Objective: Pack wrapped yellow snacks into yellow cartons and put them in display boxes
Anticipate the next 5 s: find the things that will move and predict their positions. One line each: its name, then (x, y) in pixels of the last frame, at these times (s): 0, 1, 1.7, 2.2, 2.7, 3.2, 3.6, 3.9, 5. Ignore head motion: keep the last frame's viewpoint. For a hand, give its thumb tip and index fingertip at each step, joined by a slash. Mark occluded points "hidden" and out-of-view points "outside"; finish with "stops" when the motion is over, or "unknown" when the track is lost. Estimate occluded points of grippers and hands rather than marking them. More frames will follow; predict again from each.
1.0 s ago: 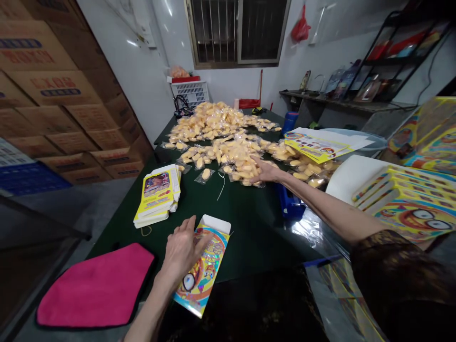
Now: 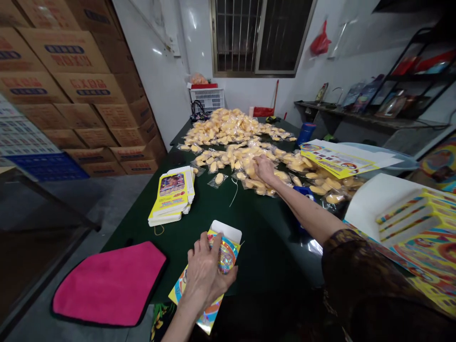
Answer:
yellow cartoon-printed carton: (208, 274) (203, 263) (212, 247) (216, 241) (216, 236) (225, 241) (222, 237) (218, 236) (210, 238)
bunch of wrapped yellow snacks: (254, 171) (261, 165) (253, 193) (256, 185) (270, 199) (237, 193) (233, 188) (230, 196) (205, 208)
left hand: (227, 266)/(220, 235) (219, 262)/(201, 217) (232, 252)/(218, 216) (234, 242)/(219, 207) (234, 234)/(216, 203) (247, 245)/(224, 211) (241, 241)/(230, 211) (239, 235)/(222, 206) (233, 239)/(205, 221)
right hand: (257, 164)/(254, 160) (261, 157)/(262, 156) (254, 183)/(257, 176) (261, 173)/(264, 166) (269, 188)/(271, 178) (247, 187)/(240, 186) (238, 207)/(240, 178) (243, 212)/(243, 195) (214, 224)/(219, 229)

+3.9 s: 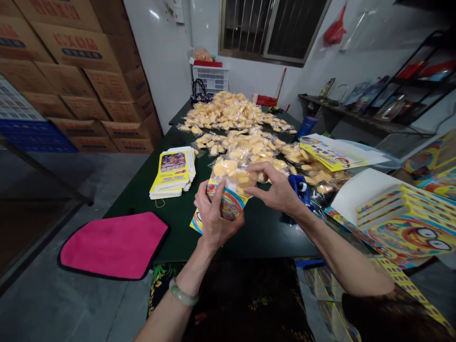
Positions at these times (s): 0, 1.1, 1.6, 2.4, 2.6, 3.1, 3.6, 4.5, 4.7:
yellow cartoon-printed carton: (219, 207) (212, 208) (219, 210) (214, 199) (215, 199) (213, 201) (212, 209) (208, 217) (208, 218)
bunch of wrapped yellow snacks: (234, 172) (209, 182) (214, 189) (210, 180) (210, 180) (209, 179) (208, 188) hidden hidden
wrapped yellow snack: hidden hidden hidden (238, 165) (236, 160) (225, 178) (222, 191) hidden hidden
left hand: (237, 209)/(225, 180) (232, 212)/(210, 191) (231, 221)/(214, 198) (229, 209)/(209, 186) (230, 209)/(211, 185) (232, 207)/(211, 185) (195, 185)/(191, 183) (197, 204)/(178, 197) (192, 203)/(179, 198)
right hand: (245, 187)/(246, 172) (218, 196)/(221, 201) unknown

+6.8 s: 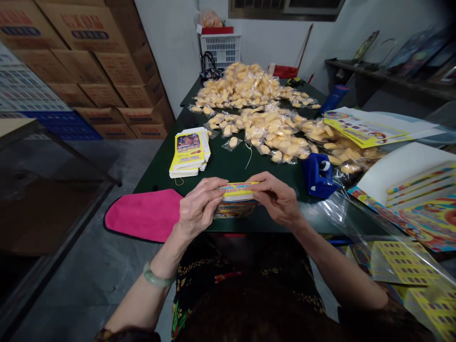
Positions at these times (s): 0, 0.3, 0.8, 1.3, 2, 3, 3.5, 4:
left hand: (219, 196)/(229, 194) (238, 205)/(232, 192) (241, 202)/(234, 187) (238, 196)/(230, 181) (238, 197)/(232, 189) stops
right hand: (254, 196)/(249, 193) (249, 201)/(248, 192) (248, 197)/(249, 182) (250, 193)/(247, 190) (288, 190)/(287, 181) (328, 165)/(326, 169) (330, 178)/(332, 179) (322, 189)/(320, 194)

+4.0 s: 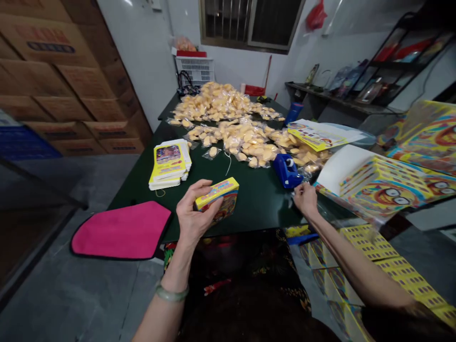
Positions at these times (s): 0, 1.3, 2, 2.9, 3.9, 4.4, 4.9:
yellow cartoon-printed carton: (219, 199) (221, 203) (219, 201) (423, 176) outside (427, 169) (396, 176)
left hand: (222, 199)/(213, 192) (224, 203)/(221, 196) (223, 196)/(222, 188) (300, 200)/(303, 192) (382, 192)/(398, 185) (370, 191)/(377, 171) (385, 190)/(379, 170)
right hand: (292, 188)/(291, 192) (223, 194)/(242, 187) (222, 209)/(231, 203) outside outside (409, 157)/(400, 148) (378, 171)/(369, 160)

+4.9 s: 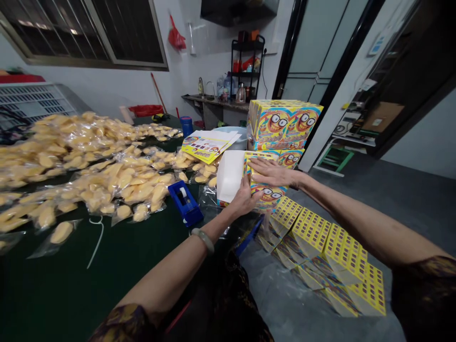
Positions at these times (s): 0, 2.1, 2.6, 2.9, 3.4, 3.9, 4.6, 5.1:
left hand: (262, 191)/(253, 172) (56, 273)/(55, 270) outside outside outside outside unknown

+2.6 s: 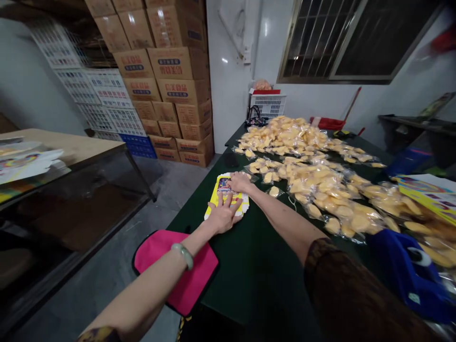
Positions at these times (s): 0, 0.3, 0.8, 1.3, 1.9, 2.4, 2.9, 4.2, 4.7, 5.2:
yellow cartoon-printed carton: (227, 194) (233, 193) (285, 260) (316, 294) (326, 309) (327, 321) (342, 340) (321, 316) (317, 313) (317, 307)
left hand: (240, 217)/(242, 201) (239, 232)/(242, 207) (294, 287)/(287, 255) (302, 298)/(292, 261) (277, 270)/(282, 263) (279, 263)/(282, 260) (305, 291)/(297, 278) (281, 273)/(286, 274) (280, 269)/(283, 269) (281, 263)/(281, 263)
right hand: (228, 180)/(230, 176) (235, 181)/(240, 175) (286, 274)/(295, 285) (331, 291)/(344, 270) (338, 284)/(324, 274) (334, 284)/(337, 276) (344, 295)/(335, 282) outside (454, 282)/outside (433, 306)/(438, 326)

